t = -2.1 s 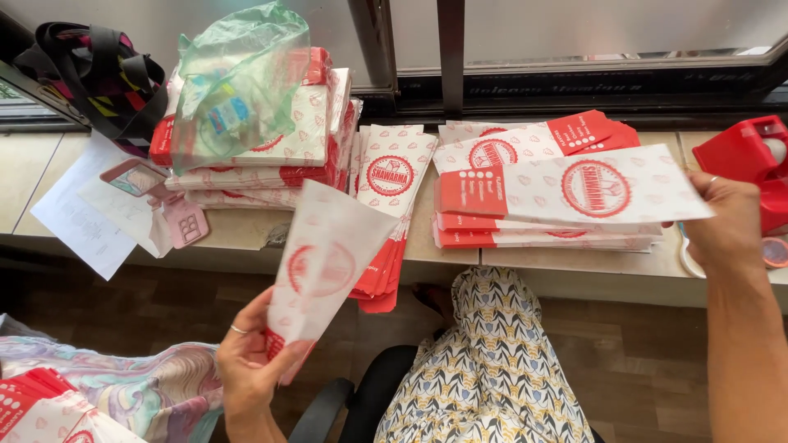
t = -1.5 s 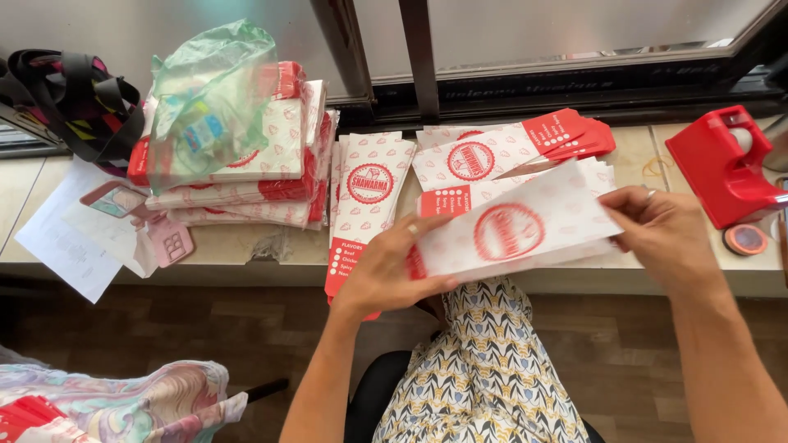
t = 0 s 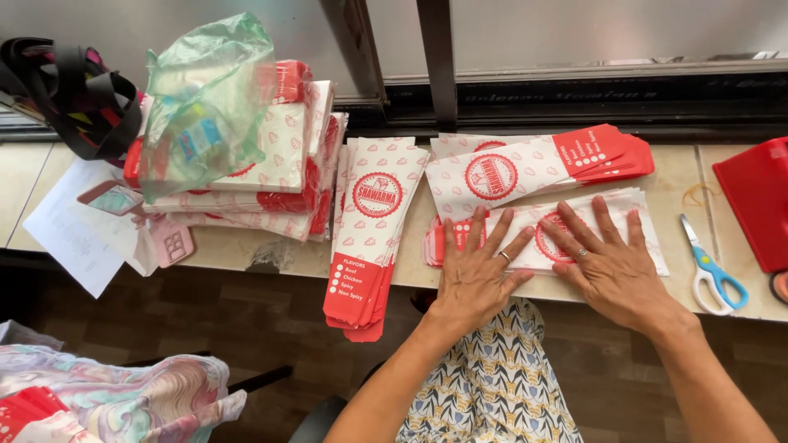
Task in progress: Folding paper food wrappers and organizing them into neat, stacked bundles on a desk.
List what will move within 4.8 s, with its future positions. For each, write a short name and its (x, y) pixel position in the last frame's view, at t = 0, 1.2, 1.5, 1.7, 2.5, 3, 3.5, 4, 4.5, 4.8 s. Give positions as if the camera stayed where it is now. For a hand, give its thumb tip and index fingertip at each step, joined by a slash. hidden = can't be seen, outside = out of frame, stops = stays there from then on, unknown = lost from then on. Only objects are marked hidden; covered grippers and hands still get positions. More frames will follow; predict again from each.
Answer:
bunch of nested paper wrappers: hidden (498, 304) (502, 313) (500, 315) (352, 307) (471, 330) (462, 329) (376, 312) (468, 337) (398, 329)
red and white paper wrapper: hidden hidden hidden hidden (575, 232) (542, 242) (542, 242) hidden hidden hidden
red and white paper wrapper: hidden hidden hidden hidden hidden hidden (543, 313) (528, 251) stops
left hand: (532, 273)/(532, 227) (476, 372)/(429, 273) (466, 384)/(441, 293) (446, 361)/(438, 302) (330, 366)/(305, 311) (420, 382)/(412, 317) (413, 383)/(401, 317) (343, 370)/(322, 317) (416, 392)/(404, 322) (359, 381)/(344, 323)
right hand: (556, 266)/(545, 220) (571, 277)/(587, 267) (594, 284)/(587, 272) (606, 281)/(588, 282) (672, 230)/(691, 213) (552, 312)/(553, 280) (633, 301)/(600, 266) (683, 213)/(680, 202) (556, 298)/(552, 294) (622, 243)/(629, 229)

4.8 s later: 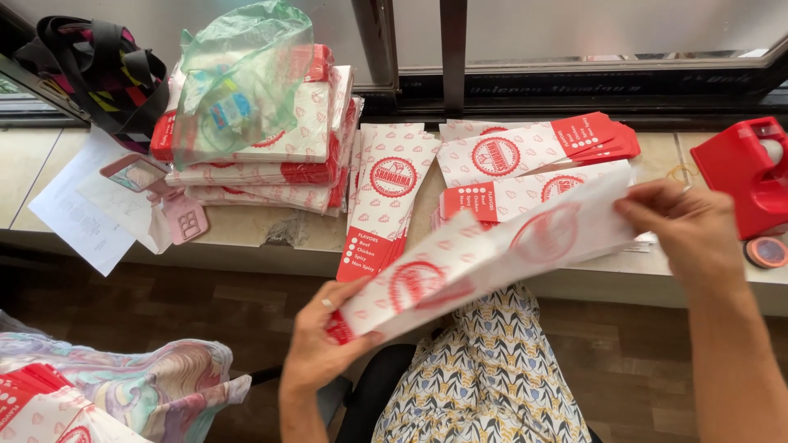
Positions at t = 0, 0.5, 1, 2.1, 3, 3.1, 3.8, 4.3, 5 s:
bunch of nested paper wrappers: (419, 285) (431, 287) (478, 289) (469, 289) (424, 287) (388, 282) (477, 291) (345, 275) (485, 296)
red and white paper wrapper: (542, 236) (548, 202) (548, 202) hidden hidden hidden hidden hidden hidden
red and white paper wrapper: hidden hidden hidden hidden (550, 236) (561, 218) (545, 197) hidden hidden
red and white paper wrapper: hidden hidden hidden hidden hidden hidden hidden (564, 192) (545, 201)
left hand: (382, 334)/(368, 280) (392, 335)/(377, 280) (427, 333)/(416, 275) (424, 330)/(414, 274) (383, 336)/(371, 280) (357, 334)/(339, 282) (429, 335)/(419, 275) (316, 339)/(291, 288) (436, 338)/(424, 277)
right hand: (619, 207)/(625, 194) (608, 215)/(610, 205) (569, 247)/(573, 243) (554, 272)/(552, 244) (625, 220)/(626, 203) (633, 200)/(637, 193) (558, 261)/(565, 273) (639, 189)/(647, 175) (565, 261)/(608, 271)

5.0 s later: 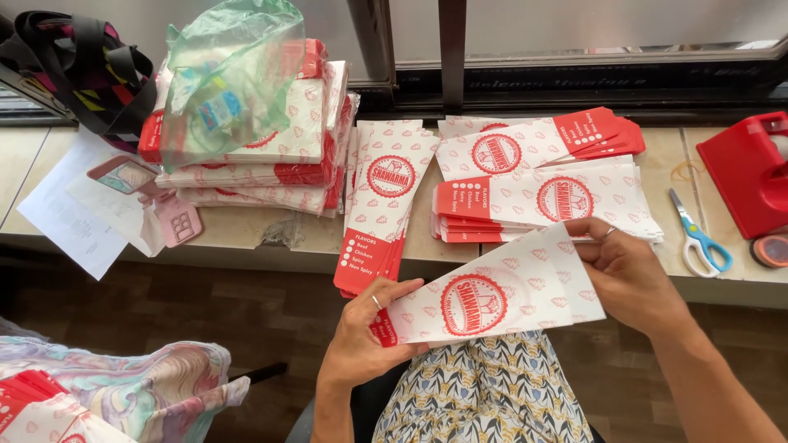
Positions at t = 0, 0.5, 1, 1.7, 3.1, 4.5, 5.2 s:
bunch of nested paper wrappers: (483, 298) (331, 284) (484, 297) (555, 209) hidden hidden hidden
bunch of nested paper wrappers: hidden hidden hidden hidden (499, 270) (434, 278) (438, 290)
red and white paper wrapper: hidden (563, 199) (547, 200) hidden hidden hidden hidden
left hand: (433, 342)/(420, 280) (304, 349)/(275, 297) (435, 346)/(427, 278) (490, 243)/(498, 221) (452, 315)/(445, 249) (391, 333)/(379, 274) (402, 341)/(384, 275)
right hand: (564, 261)/(608, 271) (636, 192)/(641, 172) (550, 263)/(546, 263) (633, 183)/(624, 160) (574, 249)/(576, 235) (598, 211)/(599, 203) (620, 213)/(615, 194)

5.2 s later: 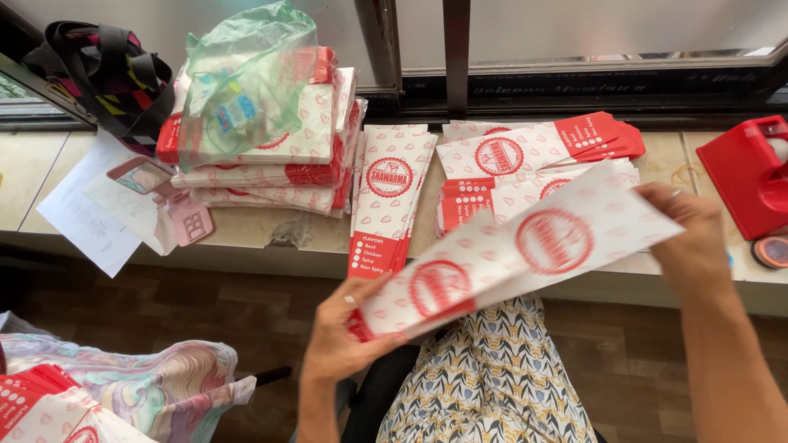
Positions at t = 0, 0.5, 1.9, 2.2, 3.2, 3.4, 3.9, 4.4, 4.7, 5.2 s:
stack of red and white paper wrappers: (523, 197) (523, 197) (523, 197) (523, 197) (523, 197) (523, 197) (523, 197) (542, 186) (551, 183) (560, 189)
bunch of nested paper wrappers: (441, 288) (444, 286) (483, 289) (445, 291) (474, 293) (400, 254) (377, 202) (390, 199) stops
red and white paper wrapper: (552, 241) (543, 205) hidden hidden hidden hidden hidden hidden hidden hidden
red and white paper wrapper: hidden hidden hidden (536, 249) (540, 197) hidden hidden hidden hidden hidden
red and white paper wrapper: hidden hidden hidden hidden (549, 260) (589, 195) (552, 203) hidden hidden hidden
left hand: (405, 337)/(388, 273) (407, 339)/(393, 277) (442, 346)/(425, 271) (411, 341)/(392, 275) (436, 346)/(417, 271) (376, 311)/(349, 248) (393, 219)/(342, 196) (491, 252)/(491, 167) (485, 242)/(490, 180) (520, 254)/(514, 183)
right hand: (620, 215)/(615, 196) (584, 226)/(582, 213) (560, 257)/(558, 248) (606, 222)/(601, 208) (575, 256)/(573, 237) (676, 191)/(688, 177) (666, 187)/(669, 178) (576, 255)/(566, 169) (582, 259)/(568, 174) (584, 275)/(563, 175)

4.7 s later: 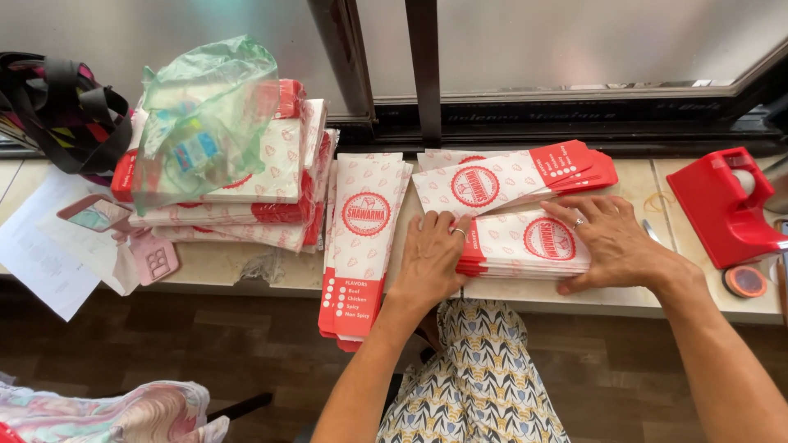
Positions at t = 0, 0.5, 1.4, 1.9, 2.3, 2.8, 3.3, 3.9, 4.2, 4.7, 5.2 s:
stack of red and white paper wrappers: (523, 244) (532, 251) (537, 266) (549, 283) (521, 305) (593, 294) (582, 222) (592, 218) (595, 220) (602, 225) (658, 238)
left hand: (464, 278)/(466, 215) (499, 291)/(491, 220) (501, 213)/(489, 192) (485, 213)/(475, 199) (527, 313)/(522, 313) (552, 319)/(562, 297) (544, 263)/(519, 188) (560, 252)/(528, 182) (556, 255)/(514, 181) (563, 250)/(542, 189) (583, 277)/(578, 225)
right hand: (561, 292)/(544, 206) (564, 310)/(539, 208) (546, 258)/(546, 229) (559, 271)/(551, 239) (543, 290)/(532, 257) (580, 315)/(573, 291) (523, 262)/(567, 203) (552, 281)/outside (593, 270)/(758, 116) (537, 267)/(553, 221) (620, 247)/(647, 240)

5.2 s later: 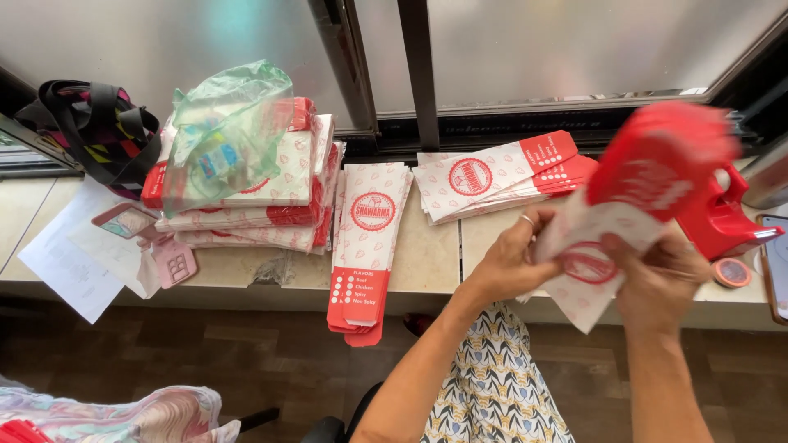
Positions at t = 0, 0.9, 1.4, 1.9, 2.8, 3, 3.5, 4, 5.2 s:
stack of red and white paper wrappers: (625, 215) (563, 321) (559, 322) (558, 326) (572, 332) (580, 335) (557, 334) (496, 317) (592, 159)
stack of red and white paper wrappers: (502, 175) (520, 170) (524, 185) (526, 192) (515, 238) (529, 246) (481, 320) (462, 312) (563, 135)
left hand: (571, 264)/(566, 218) (517, 212)/(495, 136) (517, 230)/(494, 170) (515, 234)/(488, 179) (518, 253)/(476, 211) (518, 266)/(494, 238) (442, 321)/(523, 307) (455, 316)/(516, 308) (509, 234)/(508, 186)
right hand: (605, 238)/(629, 230) (576, 325)/(580, 307) (570, 329)/(574, 311) (568, 333)/(571, 315) (579, 334)/(590, 313) (592, 335)/(603, 311) (568, 334)/(559, 302) (495, 326)/(506, 290) (535, 219)/(572, 179)

